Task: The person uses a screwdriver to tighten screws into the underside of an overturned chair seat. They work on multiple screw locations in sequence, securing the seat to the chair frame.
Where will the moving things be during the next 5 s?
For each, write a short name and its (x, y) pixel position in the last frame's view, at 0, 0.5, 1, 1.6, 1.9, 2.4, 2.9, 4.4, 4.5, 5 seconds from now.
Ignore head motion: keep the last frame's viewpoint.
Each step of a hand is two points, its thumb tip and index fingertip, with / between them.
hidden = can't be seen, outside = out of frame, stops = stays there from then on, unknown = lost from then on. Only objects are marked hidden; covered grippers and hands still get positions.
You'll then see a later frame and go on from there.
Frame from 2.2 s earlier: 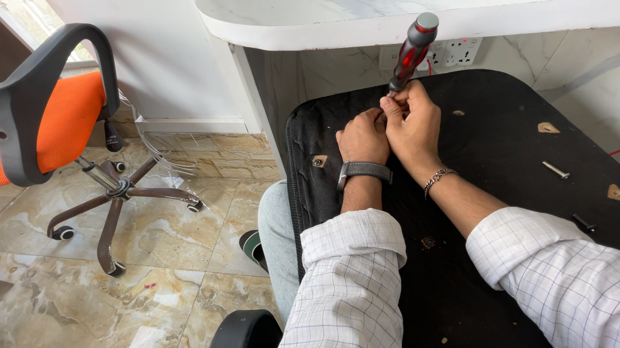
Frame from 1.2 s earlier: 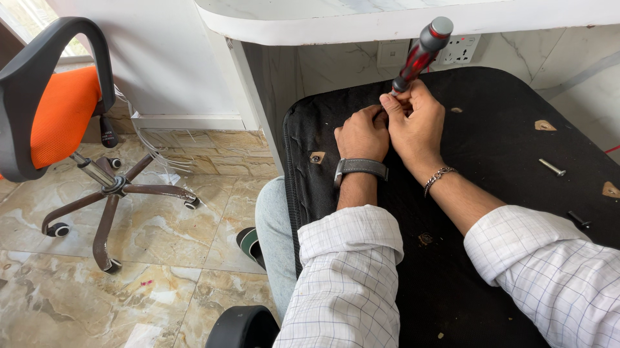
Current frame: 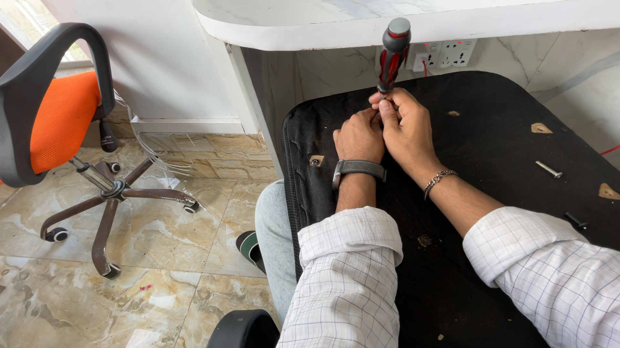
red and black screwdriver: (391, 61) (402, 58) (426, 63) (409, 61) (399, 59) (397, 59) (401, 57) (406, 60) (400, 58) (398, 57)
right hand: (381, 101)/(376, 102) (381, 99)/(380, 102) (386, 97)/(392, 103) (381, 100)/(386, 99) (377, 99)/(375, 98) (376, 97)/(378, 95) (376, 96)/(381, 97) (377, 99)/(384, 97) (378, 98)/(377, 96) (378, 99)/(377, 98)

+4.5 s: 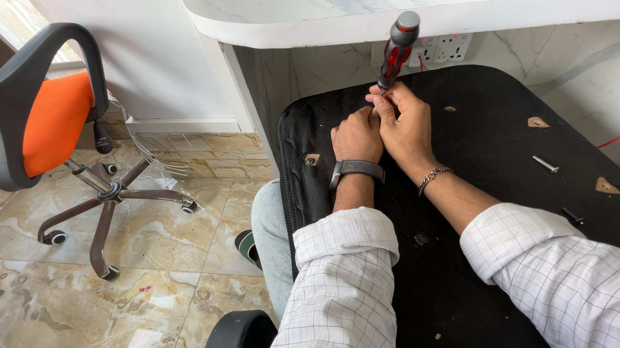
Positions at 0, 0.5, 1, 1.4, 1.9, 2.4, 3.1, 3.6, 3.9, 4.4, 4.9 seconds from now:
red and black screwdriver: (396, 55) (395, 54) (380, 59) (395, 61) (400, 60) (402, 57) (408, 59) (395, 55) (394, 63) (394, 72) (411, 80)
left hand: (378, 106)/(378, 119) (376, 106)/(376, 116) (374, 108)/(377, 118) (375, 112)/(378, 119) (377, 111)/(379, 119) (375, 111)/(375, 112) (381, 108)/(377, 107) (378, 104)/(378, 107) (378, 101)/(377, 101) stops
right hand: (374, 97)/(374, 94) (375, 97)/(373, 96) (369, 100)/(371, 97) (371, 99)/(380, 101) (373, 98)/(382, 100) (369, 93)/(381, 98) (381, 94)/(389, 81) (380, 80)/(384, 59) (370, 86)/(386, 64) (364, 95)/(378, 74) (371, 97)/(398, 88)

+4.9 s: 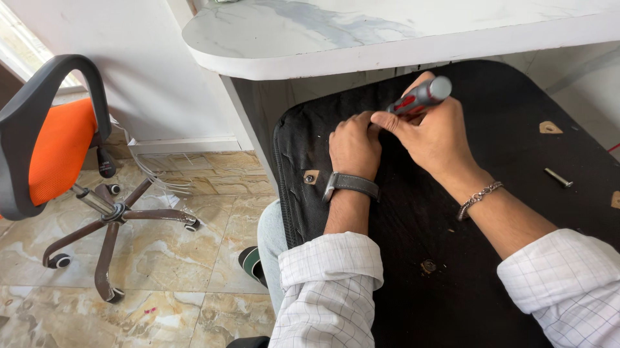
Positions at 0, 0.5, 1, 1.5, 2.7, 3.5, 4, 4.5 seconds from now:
red and black screwdriver: (414, 101) (491, 38) (461, 59) (453, 58) (438, 70) (425, 80) (403, 81) (410, 81)
silver screw: hidden (386, 121) hidden hidden (376, 129) (374, 133) hidden hidden
left hand: (377, 119)/(375, 117) (387, 129)/(375, 123) (386, 121)/(381, 120) (381, 127)/(372, 124) (383, 133)/(381, 125) (382, 133)/(378, 126) (384, 125)/(378, 117) (395, 117)/(391, 117)
right hand: (373, 119)/(401, 108) (442, 53)/(447, 63) (421, 76)/(430, 76) (417, 75)/(423, 75) (401, 85)/(411, 85) (391, 95)/(403, 95) (374, 102)/(391, 103) (384, 107)/(398, 93)

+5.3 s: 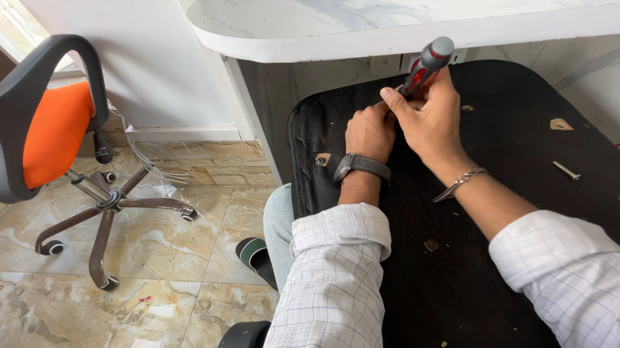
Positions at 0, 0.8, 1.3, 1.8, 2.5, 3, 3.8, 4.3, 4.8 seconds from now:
red and black screwdriver: (420, 74) (567, 54) (611, 136) outside (556, 174) (542, 176) (582, 195) (614, 156) (548, 127)
black chair seat: (460, 216) (460, 216) (452, 221) (461, 226) (452, 228) stops
left hand: (393, 110)/(391, 111) (398, 123)/(401, 111) (357, 163)/(330, 147) (300, 151)/(288, 176) (380, 112)/(369, 118) (374, 118)/(360, 123) (400, 105)/(392, 103) (568, 178)/(567, 166) (472, 143)/(473, 134)
right hand: (383, 91)/(405, 80) (507, 64)/(515, 67) (596, 151)/(613, 143) (614, 166)/(603, 161) (540, 189)/(550, 176) (523, 193)/(530, 180) (553, 204)/(571, 205) (585, 159)/(591, 169) (536, 146)/(539, 147)

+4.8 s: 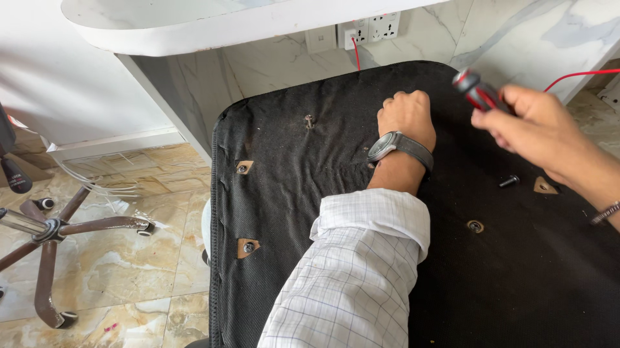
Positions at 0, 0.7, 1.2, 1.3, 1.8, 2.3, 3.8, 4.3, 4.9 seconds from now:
red and black screwdriver: (483, 98) outside (464, 49) (474, 50) (483, 54) (484, 53) (447, 70) (458, 65) (454, 61)
silver screw: hidden (386, 82) (390, 99) (391, 100) (393, 105) (393, 106) hidden (405, 95) hidden
left hand: (416, 123)/(417, 113) (394, 90)/(393, 89) (395, 107)/(390, 100) (395, 108)/(390, 100) (397, 110)/(395, 101) (399, 110)/(395, 102) (411, 101)/(412, 92) (415, 96)/(416, 95) (418, 89)/(418, 85)
right hand: (474, 119)/(478, 119) outside (443, 50)/(449, 52) (449, 53)/(459, 50) (461, 54)/(469, 54) (461, 55)/(469, 53) (416, 90)/(430, 81) (430, 85)/(444, 67) (422, 82)/(442, 63)

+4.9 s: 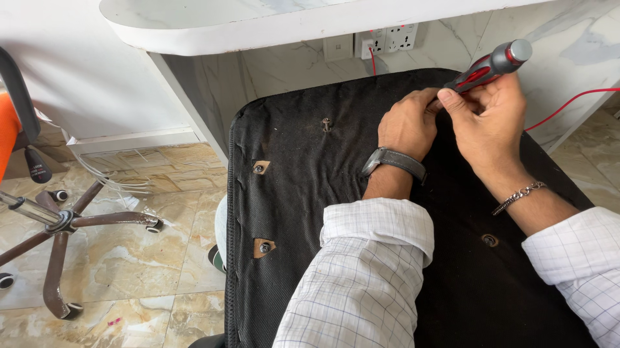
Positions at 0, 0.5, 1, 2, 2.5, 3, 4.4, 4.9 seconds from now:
left hand: (438, 98)/(438, 94) (431, 106)/(434, 96) (435, 101)/(433, 98) (436, 102)/(434, 101) (438, 103)/(429, 105) stops

